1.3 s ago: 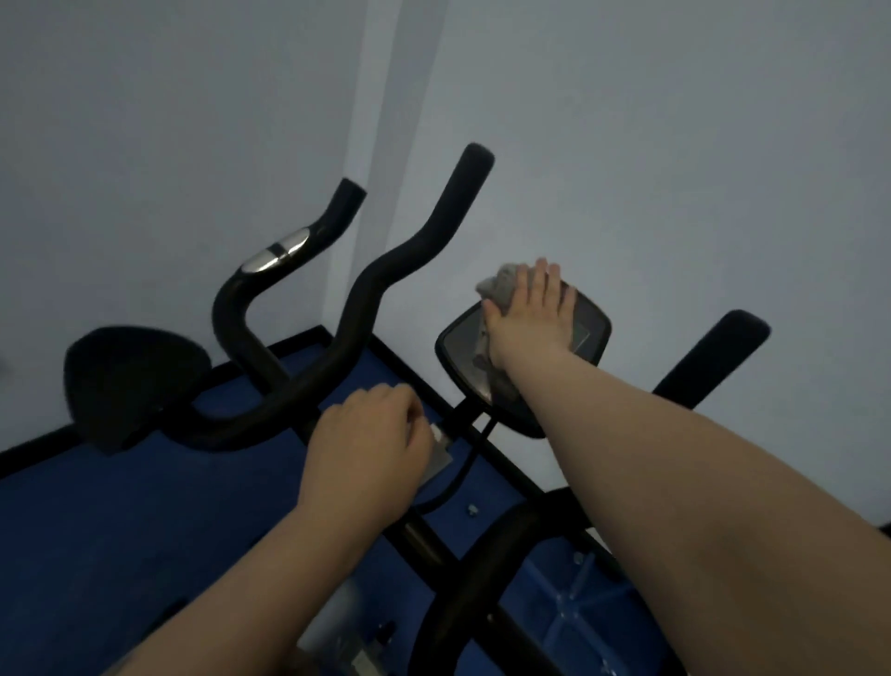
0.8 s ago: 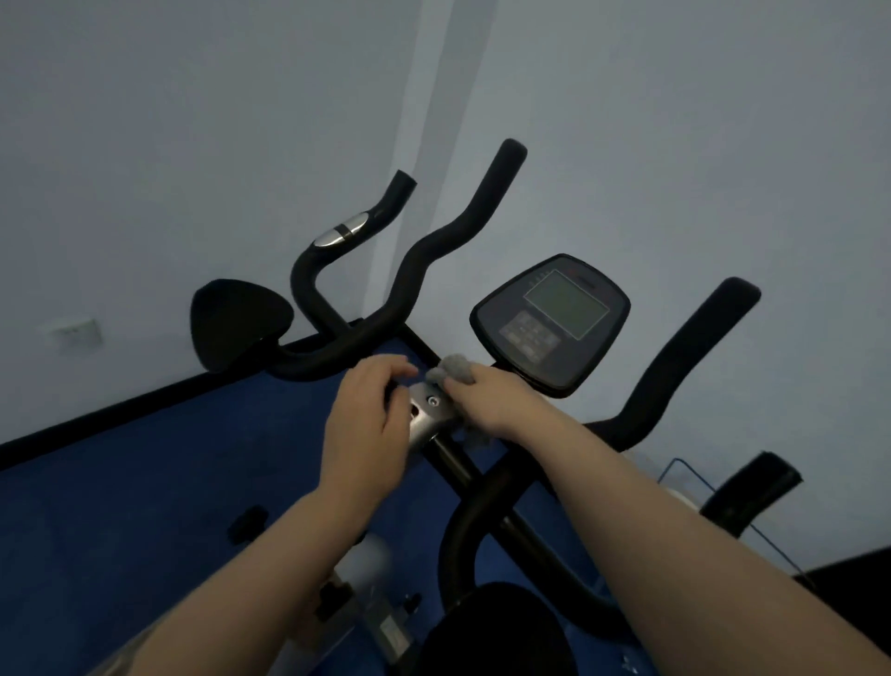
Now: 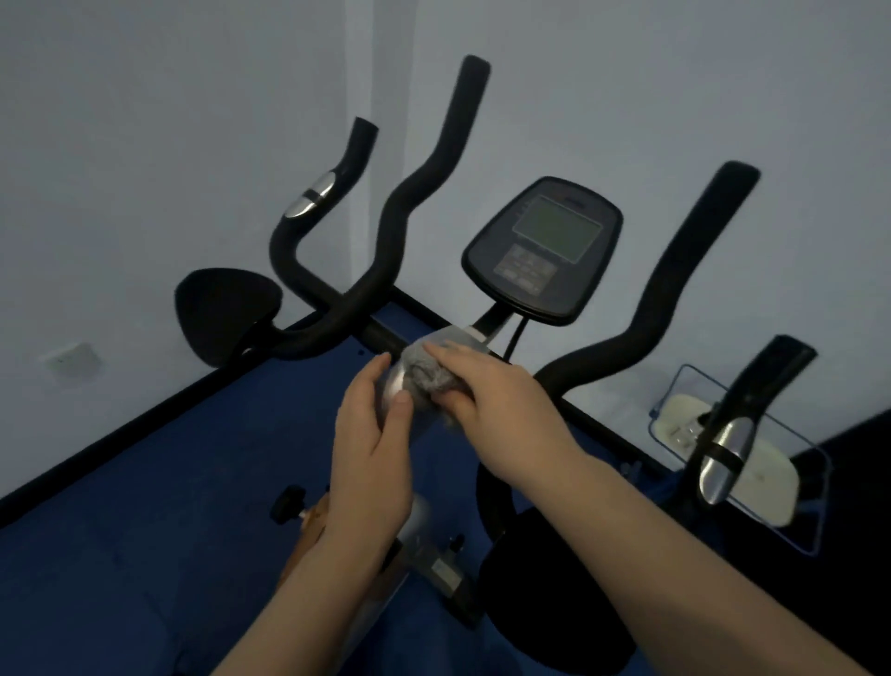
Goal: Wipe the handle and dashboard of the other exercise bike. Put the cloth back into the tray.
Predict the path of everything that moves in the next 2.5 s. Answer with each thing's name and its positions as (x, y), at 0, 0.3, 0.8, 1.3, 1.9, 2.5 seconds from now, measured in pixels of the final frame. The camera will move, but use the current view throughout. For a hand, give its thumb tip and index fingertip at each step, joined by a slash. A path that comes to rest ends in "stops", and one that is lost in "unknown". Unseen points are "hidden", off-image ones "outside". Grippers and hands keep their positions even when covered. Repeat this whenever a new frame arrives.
gray cleaning cloth: (434, 374) (600, 435) outside outside (873, 593) (766, 500)
left hand: (400, 388)/(391, 350) (561, 383)/(568, 347) outside outside/(818, 667) (803, 526)/(791, 522) (761, 481)/(750, 479)
right hand: (435, 381)/(422, 331) (587, 427)/(584, 355) outside outside (888, 569)/(877, 573) (781, 510)/(763, 503)

